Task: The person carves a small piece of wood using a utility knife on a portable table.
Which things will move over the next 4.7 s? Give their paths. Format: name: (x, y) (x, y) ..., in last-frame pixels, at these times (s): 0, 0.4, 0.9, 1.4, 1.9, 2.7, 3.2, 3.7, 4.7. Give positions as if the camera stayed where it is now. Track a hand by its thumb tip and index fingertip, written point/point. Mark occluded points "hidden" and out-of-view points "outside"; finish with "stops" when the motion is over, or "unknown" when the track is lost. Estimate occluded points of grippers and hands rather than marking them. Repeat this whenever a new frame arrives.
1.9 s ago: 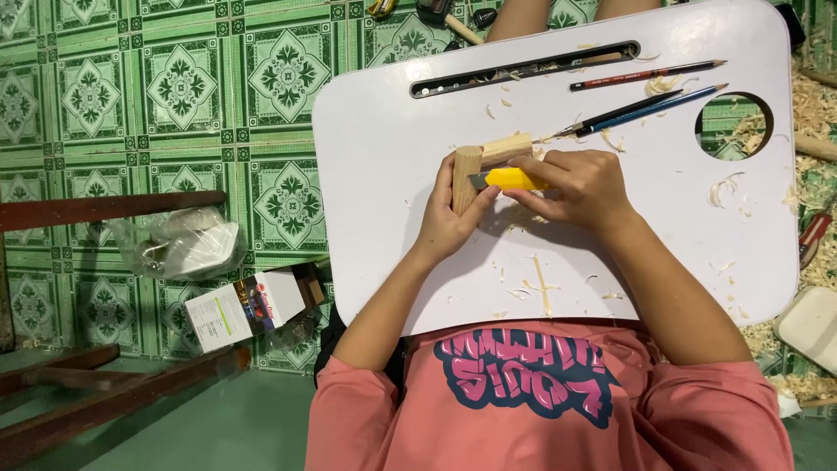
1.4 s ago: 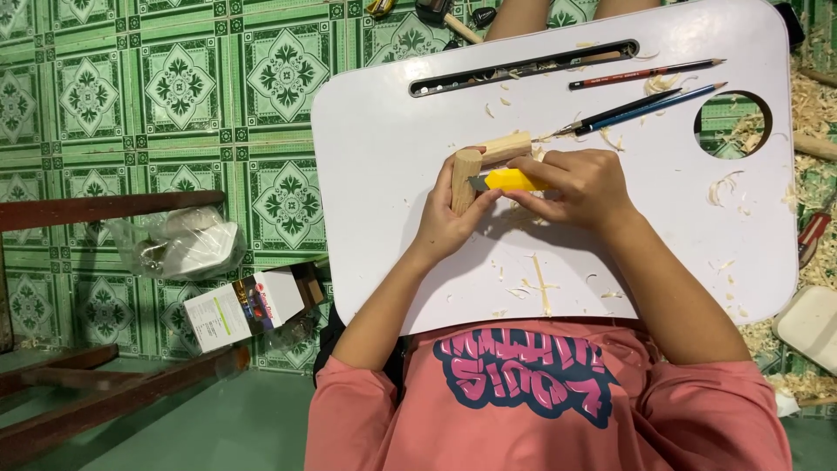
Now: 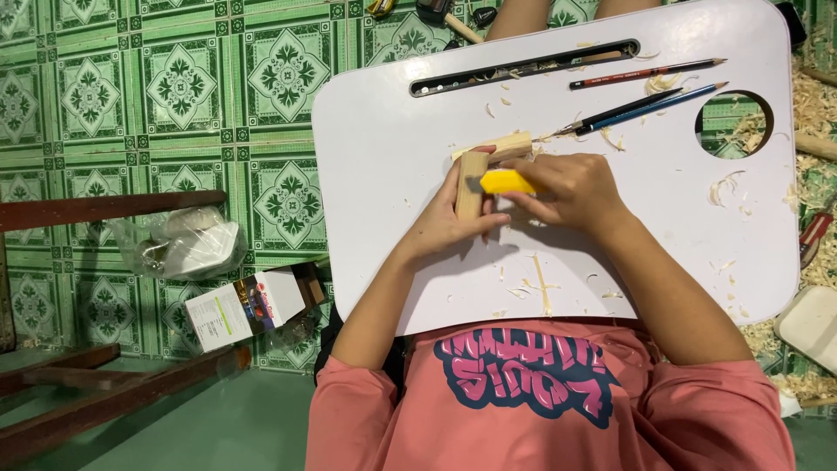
short wooden dowel: (471, 184) (464, 177) (459, 172) (470, 174) (472, 175) (467, 177) (473, 180) (460, 173) (468, 176)
yellow utility knife: (509, 182) (529, 156) (504, 199) (507, 199) (507, 199) (509, 187) (510, 187) (508, 169) (504, 189)
left hand: (506, 220)/(493, 145) (447, 156)/(482, 150) (430, 160)/(464, 137) (491, 209)/(469, 140) (493, 208)/(471, 140) (499, 202)/(477, 153) (490, 202)/(478, 152) (488, 183)/(471, 152) (489, 200)/(468, 140)
right hand: (505, 193)/(510, 170) (526, 170)/(527, 146) (502, 208)/(505, 185) (504, 206)/(509, 181) (502, 208)/(511, 180) (506, 195)/(511, 169) (508, 192)/(513, 166) (501, 183)/(510, 155) (508, 193)/(509, 170)

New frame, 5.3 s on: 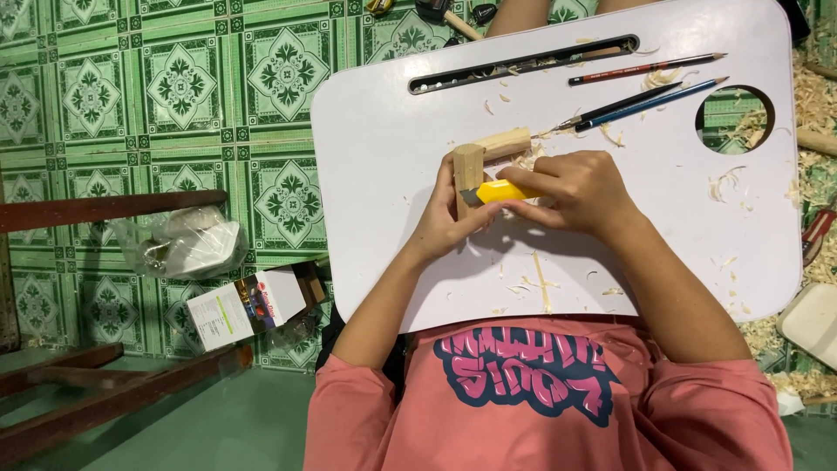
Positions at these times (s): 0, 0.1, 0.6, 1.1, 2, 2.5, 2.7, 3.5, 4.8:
yellow utility knife: (505, 192) (504, 192) (503, 186) (503, 188) (506, 186) (519, 163) (519, 162) (512, 180) (507, 198)
left hand: (495, 208)/(475, 147) (496, 202)/(481, 144) (494, 195)/(483, 163) (495, 196)/(482, 160) (496, 196)/(481, 166) (484, 196)/(480, 145) (483, 187)/(479, 141) (490, 198)/(482, 152) (499, 204)/(485, 152)
right hand: (508, 199)/(508, 175) (506, 202)/(505, 178) (509, 193)/(507, 167) (507, 195)/(506, 171) (508, 193)/(505, 167) (518, 175)/(522, 149) (517, 174)/(519, 148) (515, 189)/(515, 165) (508, 207)/(509, 185)

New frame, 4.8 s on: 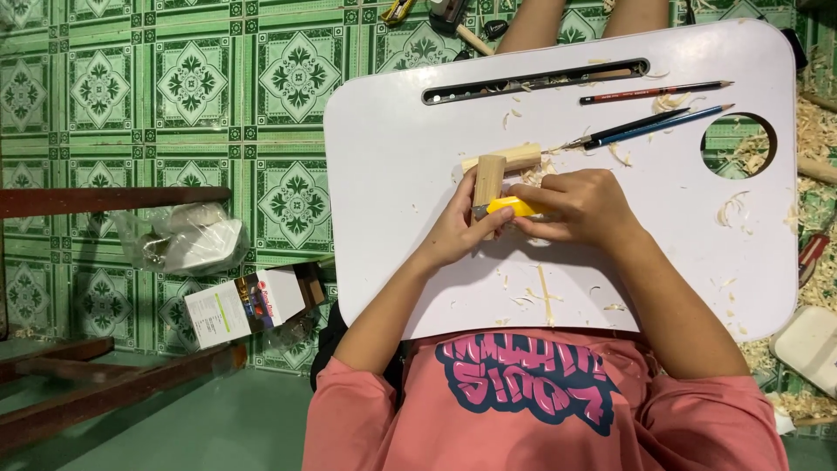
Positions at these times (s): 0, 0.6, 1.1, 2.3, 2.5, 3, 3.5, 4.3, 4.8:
yellow utility knife: (514, 207) (517, 198) (516, 197) (514, 188) (519, 195) (522, 192) (513, 202) stops
left hand: (507, 213)/(494, 161) (498, 210)/(483, 158) (501, 208)/(483, 160) (500, 193)/(484, 159) (506, 208)/(493, 167) (475, 192)/(482, 150) (497, 210)/(475, 147) (510, 208)/(474, 141) (500, 213)/(474, 145)
right hand: (515, 216)/(516, 194) (520, 204)/(520, 181) (516, 203)/(519, 178) (509, 199)/(511, 172) (518, 202)/(523, 179) (520, 200)/(526, 177) (516, 206)/(517, 185) (519, 203)/(524, 181) (524, 207)/(522, 186)

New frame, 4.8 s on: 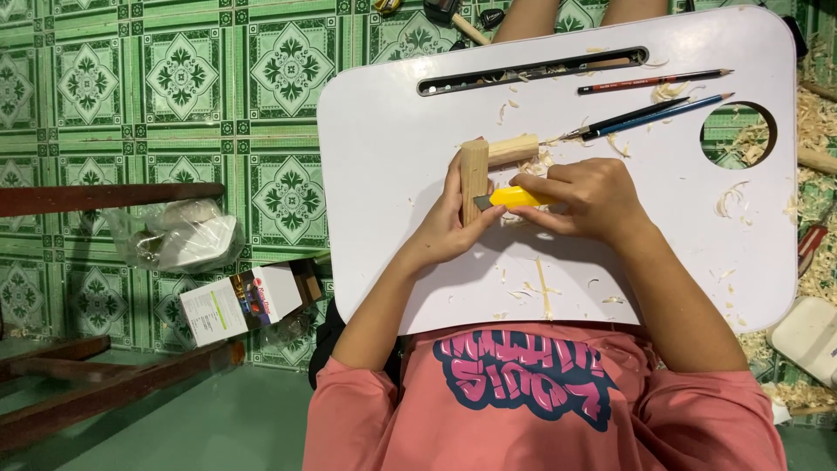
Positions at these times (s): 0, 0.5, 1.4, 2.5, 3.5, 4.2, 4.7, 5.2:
short wooden dowel: (473, 181) (470, 178) (467, 177) (470, 182) (462, 181) (452, 173) (454, 178) (456, 152)
yellow utility knife: (517, 198) (515, 188) (512, 189) (516, 181) (517, 172) (510, 196) (502, 212) (549, 162)
left hand: (496, 209)/(470, 139) (489, 196)/(465, 138) (490, 195)/(474, 156) (495, 195)/(480, 153) (482, 175)/(476, 155) (437, 155)/(454, 131) (437, 161)/(459, 141) (445, 158)/(442, 141)
right hand: (521, 202)/(519, 181) (513, 196)/(515, 172) (512, 196)/(518, 175) (514, 192)/(515, 166) (510, 185)/(516, 159) (507, 200)/(511, 180) (501, 220)/(502, 198) (539, 172)/(538, 149)

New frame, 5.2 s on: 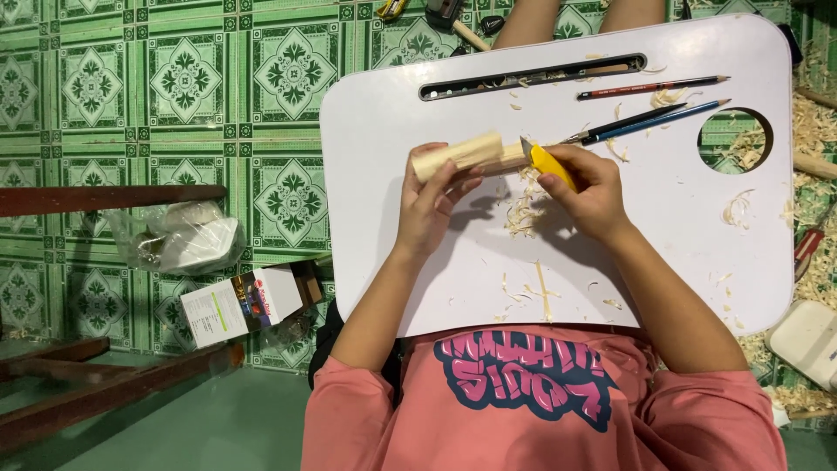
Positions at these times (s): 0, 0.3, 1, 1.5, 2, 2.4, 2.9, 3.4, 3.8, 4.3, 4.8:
short wooden dowel: (458, 156) (500, 185) (476, 183) (477, 183) (476, 185) (474, 189) (471, 189) (472, 193) (475, 189) (471, 187) (468, 192)
yellow utility knife: (549, 166) (562, 158) (514, 197) (515, 195) (515, 190) (513, 194) (512, 190) (519, 184) (517, 191) stops
left hand: (447, 161)/(443, 145) (498, 195)/(494, 165) (502, 208)/(490, 141) (506, 203)/(490, 148) (499, 196)/(489, 159) (501, 205)/(492, 169) (499, 198)/(488, 172) (500, 203)/(487, 157) (499, 202)/(490, 164) (496, 191)/(484, 163) (498, 196)/(479, 163)
right hand: (540, 176)/(538, 153) (533, 172)/(534, 148) (515, 204)/(521, 184) (515, 201)/(520, 177) (513, 197)/(518, 175) (516, 202)/(522, 179) (512, 198)/(515, 174) (517, 194)/(521, 172) (514, 197)/(518, 176) (506, 196)/(513, 174) (504, 199)/(511, 176)

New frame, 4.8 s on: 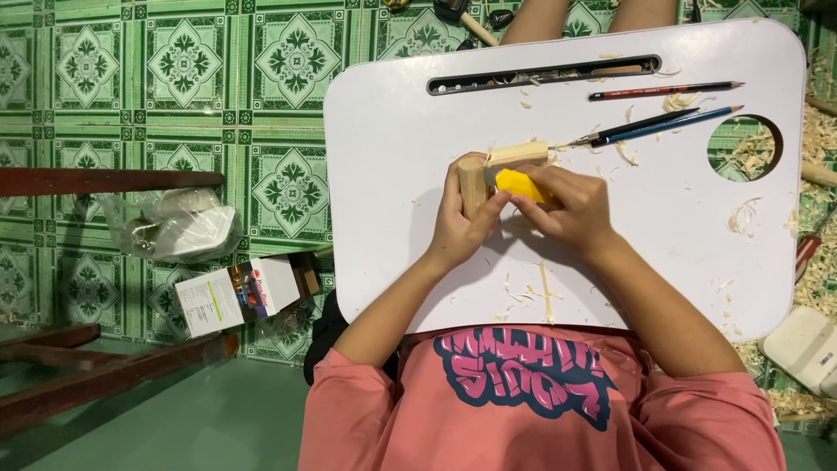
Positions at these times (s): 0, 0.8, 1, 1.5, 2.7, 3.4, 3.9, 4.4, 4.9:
yellow utility knife: (521, 186) (521, 189) (520, 185) (526, 177) (528, 186) (535, 179) (524, 185) (530, 176) (521, 205)
left hand: (504, 193)/(486, 158) (509, 199)/(499, 161) (506, 195)/(496, 159) (511, 195)/(493, 160) (499, 202)/(496, 157) (501, 196)/(489, 156) (512, 191)/(492, 157) (512, 193)/(492, 167) (511, 212)/(495, 144)
right hand: (509, 195)/(517, 172) (520, 193)/(527, 174) (516, 193)/(525, 172) (516, 188)/(524, 165) (525, 195)/(523, 165) (528, 189)/(528, 161) (522, 194)/(522, 167) (521, 187)/(524, 157) (518, 212)/(519, 191)

